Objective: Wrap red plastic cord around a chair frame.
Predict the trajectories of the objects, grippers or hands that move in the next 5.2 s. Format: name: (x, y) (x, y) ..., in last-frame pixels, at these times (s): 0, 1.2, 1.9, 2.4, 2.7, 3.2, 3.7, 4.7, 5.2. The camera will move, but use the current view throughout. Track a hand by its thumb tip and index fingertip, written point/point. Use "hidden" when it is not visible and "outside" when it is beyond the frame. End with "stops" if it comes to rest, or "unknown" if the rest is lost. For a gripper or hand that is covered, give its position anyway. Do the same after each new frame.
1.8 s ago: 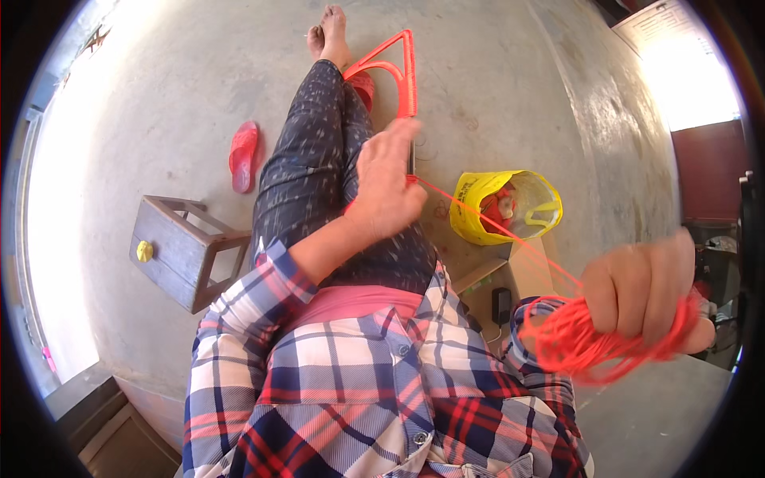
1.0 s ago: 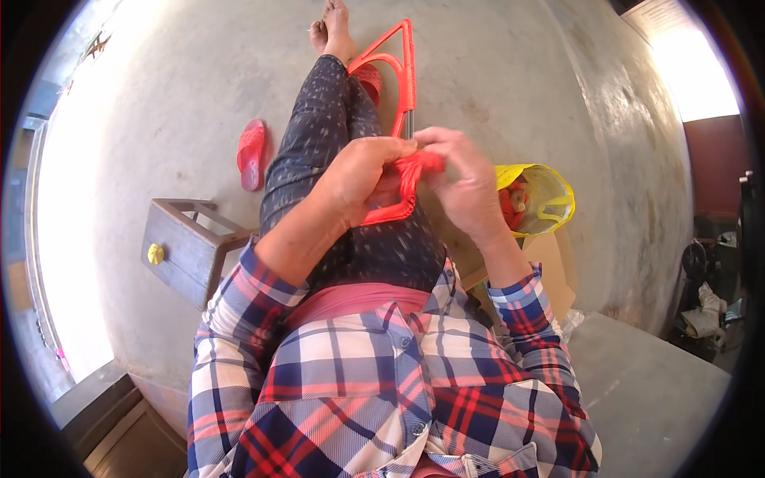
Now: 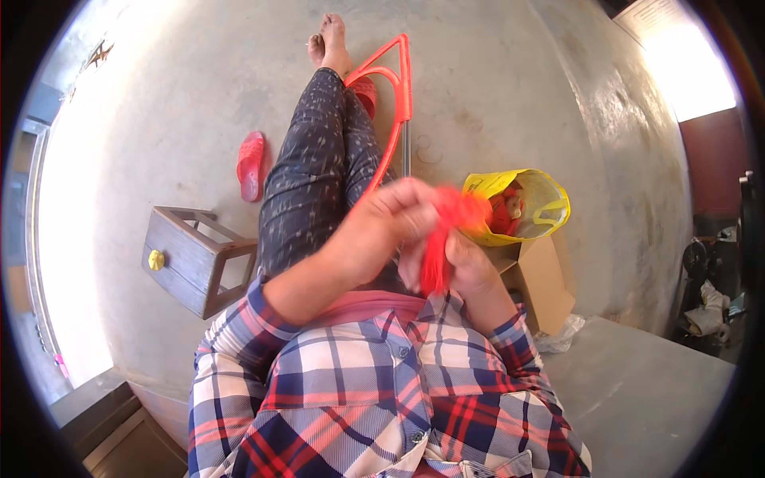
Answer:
red plastic cord bundle: (445, 233) (516, 202) (505, 231) (384, 178) (523, 171) (630, 240) (362, 153) (638, 416) (430, 202)
left hand: (435, 209)/(447, 205) (398, 194)/(401, 169) (415, 191)/(420, 150) (371, 156)/(375, 167) (395, 148)/(396, 162) (394, 180)/(397, 185) (368, 141)/(370, 120) (399, 176)/(394, 154) (397, 179)/(391, 192)
right hand: (456, 245)/(414, 270) (515, 193)/(522, 169) (518, 258)/(498, 210) (415, 191)/(416, 169) (559, 149)/(533, 137) (651, 233)/(641, 224) (475, 187)/(445, 186) unknown

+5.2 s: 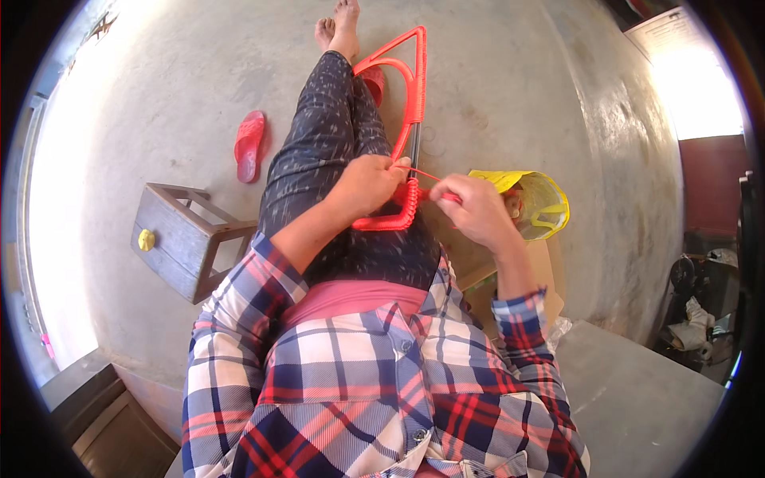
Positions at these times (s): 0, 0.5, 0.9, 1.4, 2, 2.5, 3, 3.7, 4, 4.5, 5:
red plastic cord bundle: (438, 196) (484, 145) (656, 296) (438, 208) (460, 156) (648, 347) (428, 210) (586, 245) (617, 244) (378, 143) (398, 168)
left hand: (404, 170)/(396, 183) (413, 138)/(417, 158) (410, 162)/(409, 174) (440, 206)/(455, 190) (394, 159)/(389, 133) (402, 162)/(399, 136) (402, 167)/(392, 177) (405, 158)/(411, 165) (399, 162)/(402, 160) (376, 124)/(387, 108) (396, 170)/(402, 154)
right hand: (447, 200)/(441, 196) (493, 141)/(482, 133) (674, 289)/(662, 284) (470, 232)/(420, 241) (471, 160)/(471, 159) (654, 367)/(672, 311) (418, 192)/(413, 179) (600, 234)/(580, 237) (633, 228)/(621, 235) (459, 161)/(432, 168) (425, 174)/(423, 175)

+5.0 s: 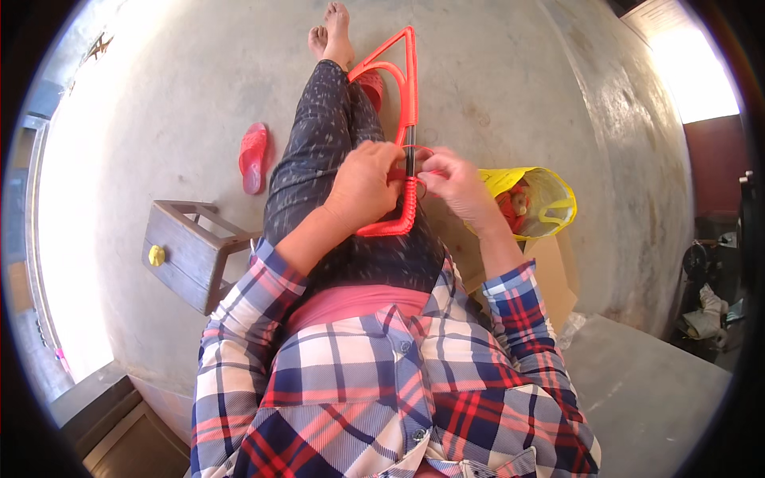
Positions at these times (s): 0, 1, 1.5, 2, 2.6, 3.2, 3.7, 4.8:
red plastic cord bundle: (396, 174) (487, 206) (473, 214) (428, 171) (633, 246) (387, 146) (487, 159) (423, 204)
chair frame wrapped in red cord: (406, 127) (415, 140) (408, 132) stops
left hand: (393, 176)/(399, 160) (408, 184)/(412, 168) (403, 155)/(398, 152) (408, 135)/(414, 155) (403, 175)/(411, 173) (367, 135)/(373, 124) (392, 164)/(386, 146) (400, 165)/(382, 175)
right hand: (423, 179)/(422, 180) (472, 212)/(477, 199) (483, 214)/(470, 198) (442, 179)/(445, 143) (643, 255)/(633, 232) (490, 176)/(463, 172) (499, 158)/(499, 160) (412, 188)/(410, 171)

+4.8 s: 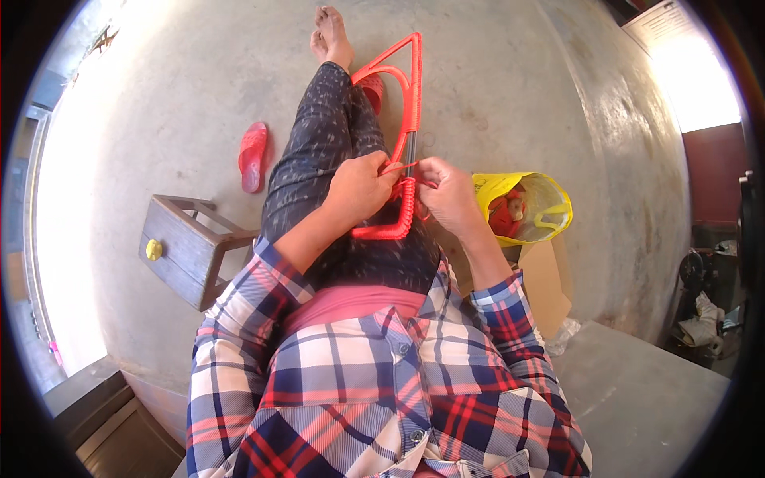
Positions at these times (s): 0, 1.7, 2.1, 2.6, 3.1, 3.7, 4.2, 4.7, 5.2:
red plastic cord bundle: (421, 206) (411, 182) (556, 197) (637, 273) (385, 163) (605, 252) (418, 191) (428, 208) (423, 177)
left hand: (399, 166)/(381, 176) (394, 185)/(396, 168) (407, 173)/(412, 163) (409, 183)/(424, 162) (380, 137)/(382, 156) (406, 166)/(408, 161) (403, 172)/(407, 171) (404, 166)/(404, 171) (406, 181)/(406, 176)
right hand: (410, 189)/(409, 173) (410, 189)/(406, 187) (611, 174)/(605, 177) (642, 275)/(654, 207) (418, 173)/(417, 161) (617, 230)/(602, 238) (406, 183)/(403, 192) (428, 210)/(423, 211) (414, 176)/(404, 181)

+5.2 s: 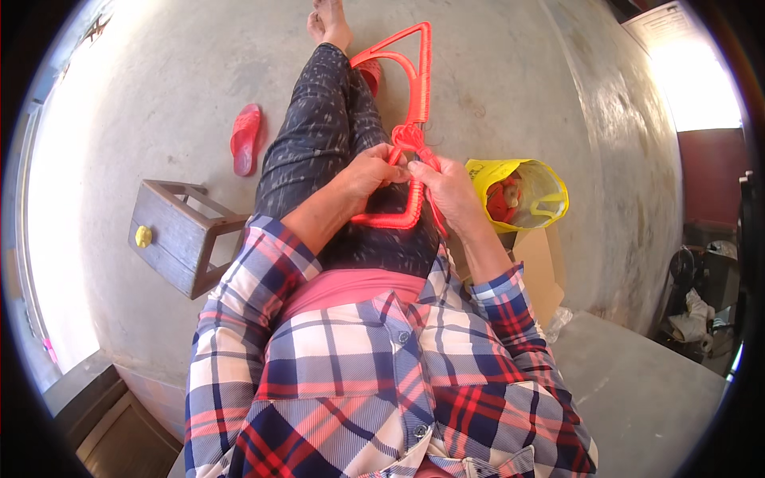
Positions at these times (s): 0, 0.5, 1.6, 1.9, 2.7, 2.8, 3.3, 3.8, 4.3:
red plastic cord bundle: (424, 161) (465, 178) (534, 162) (595, 323) (415, 145) (476, 124) (679, 301) (443, 188) (415, 152)
left hand: (406, 164)/(405, 160) (409, 157)/(408, 140) (403, 154)/(408, 145) (404, 154)/(405, 137) (407, 115)/(414, 133) (418, 117)/(421, 136) (408, 154)/(403, 138) (439, 171)/(451, 163) (398, 157)/(401, 141)
right hand: (415, 160)/(404, 164) (483, 158)/(463, 165) (596, 186)/(585, 188) (613, 348)/(626, 285) (428, 153)/(431, 125) (502, 125)/(480, 111) (702, 297)/(694, 290) (458, 198)/(423, 210) (422, 165)/(419, 157)

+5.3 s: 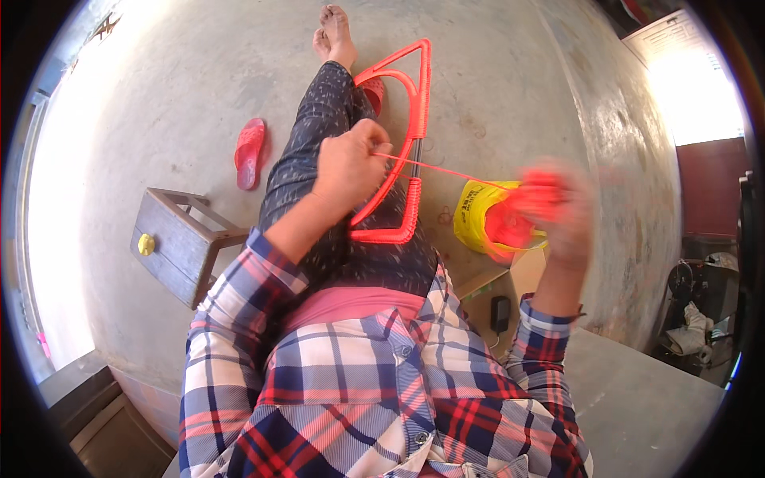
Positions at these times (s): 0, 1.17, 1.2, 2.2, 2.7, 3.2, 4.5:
red plastic cord bundle: (528, 209) (601, 231) (580, 229) (511, 149) (639, 305) (426, 214) (425, 176)
left hand: (387, 145)/(380, 143) (404, 177)/(397, 152) (402, 180)/(395, 151) (400, 158)/(397, 145) (412, 158)/(414, 136) (404, 164)/(390, 177) (424, 158)/(432, 139)
right hand: (523, 199)/(528, 166) (609, 224)/(594, 213) (593, 218)/(577, 208) (527, 148)/(522, 150) (667, 331)/(690, 241) (417, 187)/(415, 172) (468, 208)/(422, 222)

